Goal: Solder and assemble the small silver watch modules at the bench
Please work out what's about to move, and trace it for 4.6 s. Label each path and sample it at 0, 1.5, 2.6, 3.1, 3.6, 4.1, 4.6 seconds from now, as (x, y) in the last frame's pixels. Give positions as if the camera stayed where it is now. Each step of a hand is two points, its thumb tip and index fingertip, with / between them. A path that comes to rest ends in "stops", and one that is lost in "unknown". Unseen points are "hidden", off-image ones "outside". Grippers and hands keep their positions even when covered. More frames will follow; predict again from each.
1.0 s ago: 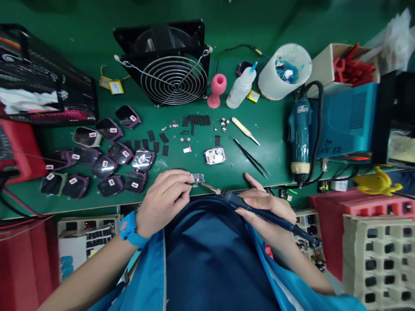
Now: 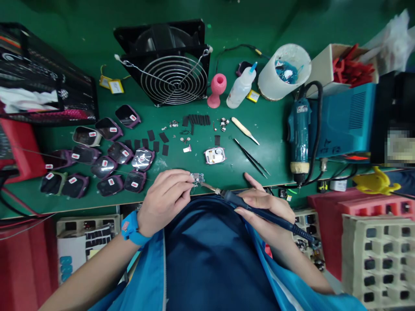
dark blue soldering iron: (250, 207) (275, 201) (248, 205) (248, 205) (247, 206) (259, 204) (266, 201)
small silver circuit board: (197, 179) (195, 178) (196, 178) (196, 178) (196, 178) (196, 178) (190, 169)
long thin solder wire: hidden (69, 141) (76, 149) (77, 148) (78, 147) (78, 139) (61, 133)
left hand: (187, 186)/(194, 190) (186, 184)/(192, 187) (186, 186)/(191, 190) (188, 185)/(193, 189) (188, 185)/(195, 188) (187, 185)/(191, 188) (173, 180)/(178, 180)
right hand: (236, 209)/(243, 209) (263, 204)/(275, 199) (236, 208)/(244, 207) (236, 208)/(243, 207) (235, 208)/(244, 207) (246, 205)/(257, 205) (254, 203)/(266, 203)

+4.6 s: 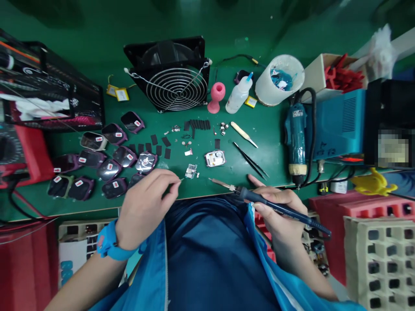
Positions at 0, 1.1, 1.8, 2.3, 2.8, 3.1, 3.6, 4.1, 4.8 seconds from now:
dark blue soldering iron: (265, 201) (249, 207) (246, 208) (245, 208) (247, 208) (246, 208) (247, 209) (310, 158) (289, 154)
small silver circuit board: (191, 171) (195, 181) stops
long thin solder wire: (75, 138) (87, 129) (96, 138) (98, 137) (98, 137) (98, 136) (97, 137) hidden hidden
left hand: (175, 182)/(180, 182) (191, 189)/(195, 187) (192, 188)/(193, 189) (191, 187)/(193, 189) (191, 188)/(193, 190) (189, 193)/(192, 194) (189, 195)/(195, 195) (193, 195)/(196, 193) (191, 187)/(193, 190)
right hand: (254, 203)/(265, 203) (236, 209)/(244, 208) (233, 211)/(241, 209) (233, 210)/(241, 209) (235, 210)/(243, 209) (234, 210)/(241, 210) (234, 211)/(242, 211) (308, 157)/(304, 144) (265, 166)/(281, 144)

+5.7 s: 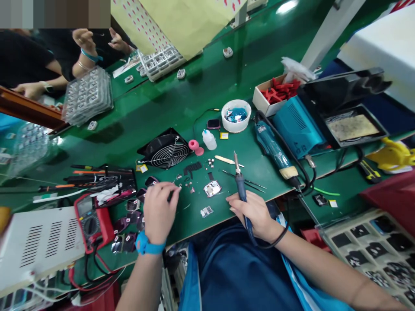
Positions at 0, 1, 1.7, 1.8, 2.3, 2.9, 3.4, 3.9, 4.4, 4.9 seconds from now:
dark blue soldering iron: (242, 190) (241, 190) (244, 177) (247, 158) (245, 153) (236, 188) (237, 190) (236, 189) (245, 147) (223, 207)
left hand: (179, 189)/(178, 192) (171, 179)/(173, 182) (207, 221)/(203, 214) (209, 222)/(205, 217) (168, 185)/(167, 185) (176, 177)/(178, 179) (173, 175)/(173, 181) (150, 205)/(157, 210) (202, 224)/(203, 225) (178, 214)/(180, 213)
right hand: (233, 207)/(228, 209) (232, 208)/(227, 209) (229, 190)/(238, 200) (230, 172)/(238, 182) (229, 164)/(236, 173) (225, 203)/(231, 212) (227, 205)/(232, 213) (227, 205)/(232, 213) (228, 155)/(236, 165) (215, 227)/(222, 231)

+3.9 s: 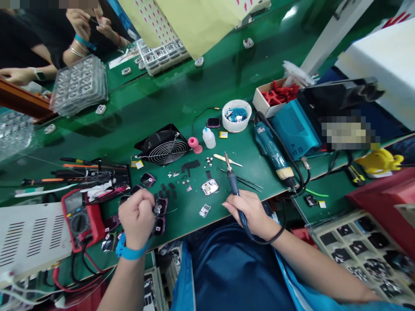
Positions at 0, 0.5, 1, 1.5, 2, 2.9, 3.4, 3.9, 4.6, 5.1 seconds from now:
dark blue soldering iron: (235, 187) (245, 146) (220, 205) (222, 210) (214, 202) (244, 218) stops
left hand: (146, 201)/(153, 207) (199, 221)/(200, 223) (174, 211)/(177, 211) (206, 232)/(210, 237) (189, 218)/(195, 215) (199, 217)/(202, 220) (199, 216)/(202, 219) (200, 216)/(203, 217) (200, 217)/(203, 219) (201, 217)/(203, 221)
right hand: (225, 203)/(230, 211) (228, 153)/(235, 163) (213, 225)/(219, 229) (219, 235)/(213, 237) (216, 248)/(204, 215) (237, 224)/(239, 220) stops

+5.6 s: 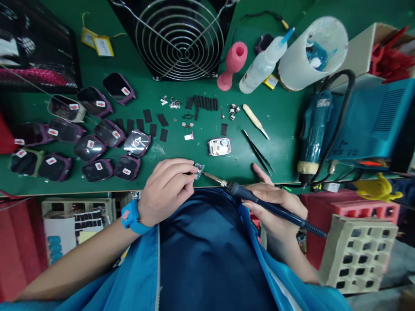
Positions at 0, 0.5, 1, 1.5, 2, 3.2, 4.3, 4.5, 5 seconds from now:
dark blue soldering iron: (258, 201) (269, 199) (258, 202) (257, 202) stops
long thin solder wire: (75, 112) (56, 113) (37, 101) (58, 59) (72, 84) (87, 84) (90, 89) (90, 88) (88, 87)
left hand: (191, 177)/(196, 184) (184, 175)/(191, 178) (178, 178)/(181, 181) (188, 178)/(195, 184) (190, 177)/(195, 181) (191, 180)/(194, 186) stops
right hand: (243, 202)/(251, 200) (255, 200)/(266, 198) (244, 202)/(253, 204) stops

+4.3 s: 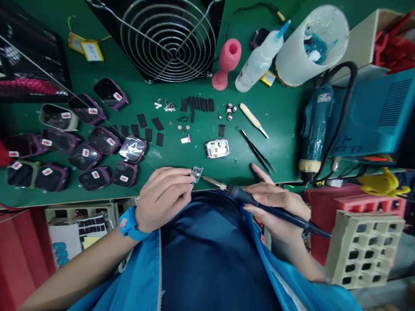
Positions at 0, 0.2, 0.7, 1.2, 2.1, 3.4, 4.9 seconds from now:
long thin solder wire: (79, 98) (79, 98) (76, 96) (70, 91) stops

